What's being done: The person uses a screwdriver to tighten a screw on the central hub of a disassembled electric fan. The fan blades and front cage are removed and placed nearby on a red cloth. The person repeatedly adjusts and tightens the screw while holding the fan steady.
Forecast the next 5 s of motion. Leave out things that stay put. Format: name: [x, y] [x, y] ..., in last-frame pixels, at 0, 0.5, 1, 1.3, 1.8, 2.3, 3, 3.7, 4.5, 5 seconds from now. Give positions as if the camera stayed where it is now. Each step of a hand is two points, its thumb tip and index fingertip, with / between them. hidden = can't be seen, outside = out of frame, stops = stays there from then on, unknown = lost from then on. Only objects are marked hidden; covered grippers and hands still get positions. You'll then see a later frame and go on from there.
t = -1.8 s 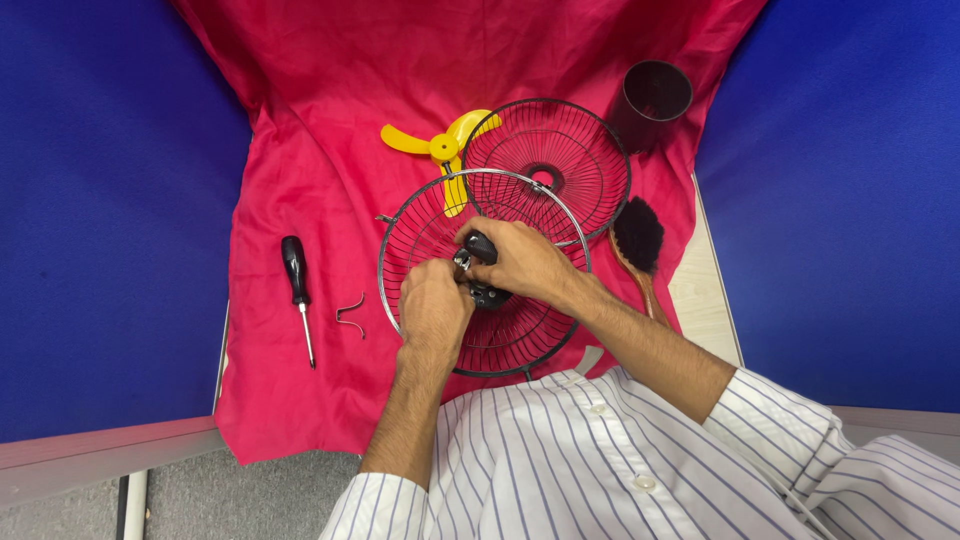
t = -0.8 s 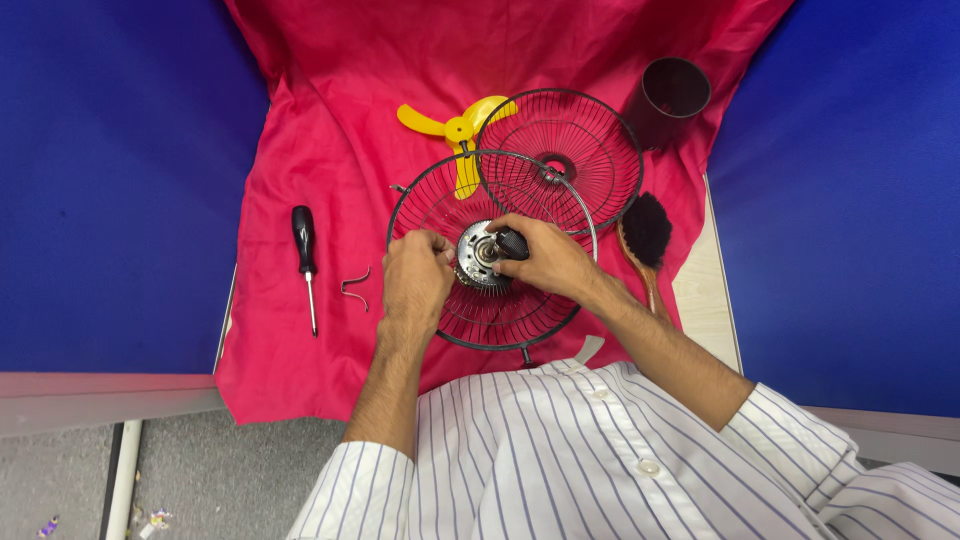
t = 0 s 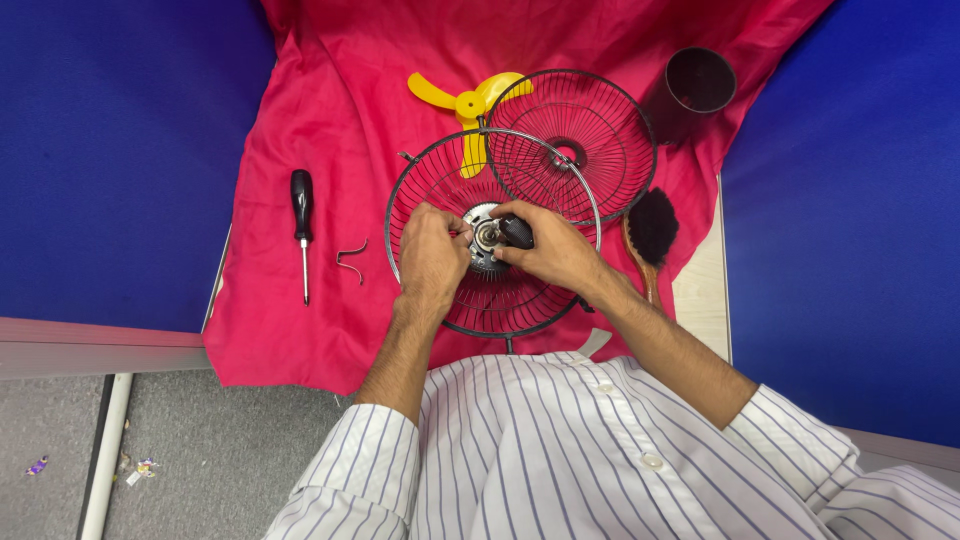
black-handled screwdriver: [511, 233] [511, 233] [565, 156] [508, 147] [516, 165] [515, 173] [483, 182] [502, 172] [510, 176] [519, 165]
left hand: [467, 236]/[461, 232] [467, 236]/[460, 227] [473, 235]/[462, 228] [476, 235]/[468, 231] [468, 240]/[466, 227] [468, 241]/[462, 231] [477, 246]/[466, 230] [479, 245]/[472, 228] [483, 245]/[476, 228] [486, 245]/[480, 226]
right hand: [498, 258]/[495, 215] [499, 257]/[496, 214] [532, 167]/[534, 113] [470, 162]/[484, 100] [499, 167]/[512, 119] [501, 173]/[516, 127] [475, 196]/[475, 118] [494, 186]/[501, 121] [486, 191]/[501, 121] [510, 179]/[529, 97]

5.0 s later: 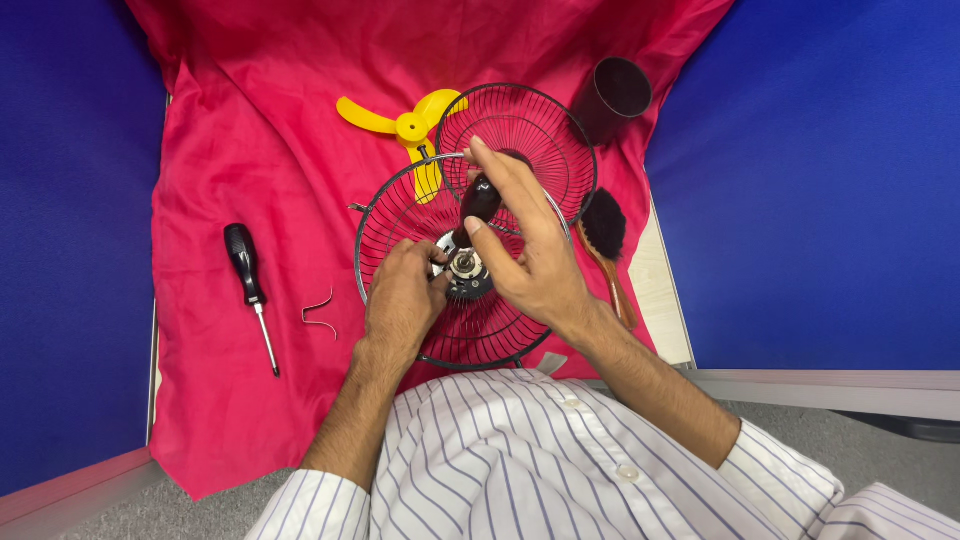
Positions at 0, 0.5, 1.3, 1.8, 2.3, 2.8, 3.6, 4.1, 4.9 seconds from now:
right hand: [466, 227]/[475, 144] [459, 230]/[468, 153] [456, 215]/[469, 143] [467, 223]/[465, 165] [459, 226]/[459, 164] [466, 230]/[468, 162] [466, 227]/[473, 148] [459, 231]/[475, 151] [471, 225]/[481, 154]

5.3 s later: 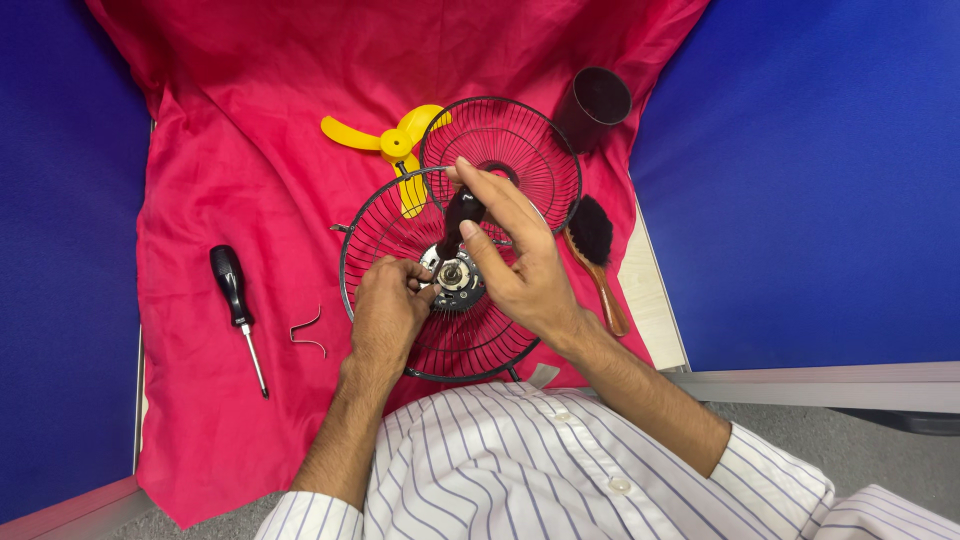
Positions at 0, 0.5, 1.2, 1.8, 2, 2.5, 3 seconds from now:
right hand: [458, 233]/[460, 166] [439, 244]/[445, 183] [439, 244]/[442, 182] [460, 238]/[459, 171] [456, 238]/[464, 171] [464, 235]/[461, 171] [446, 239]/[449, 179]

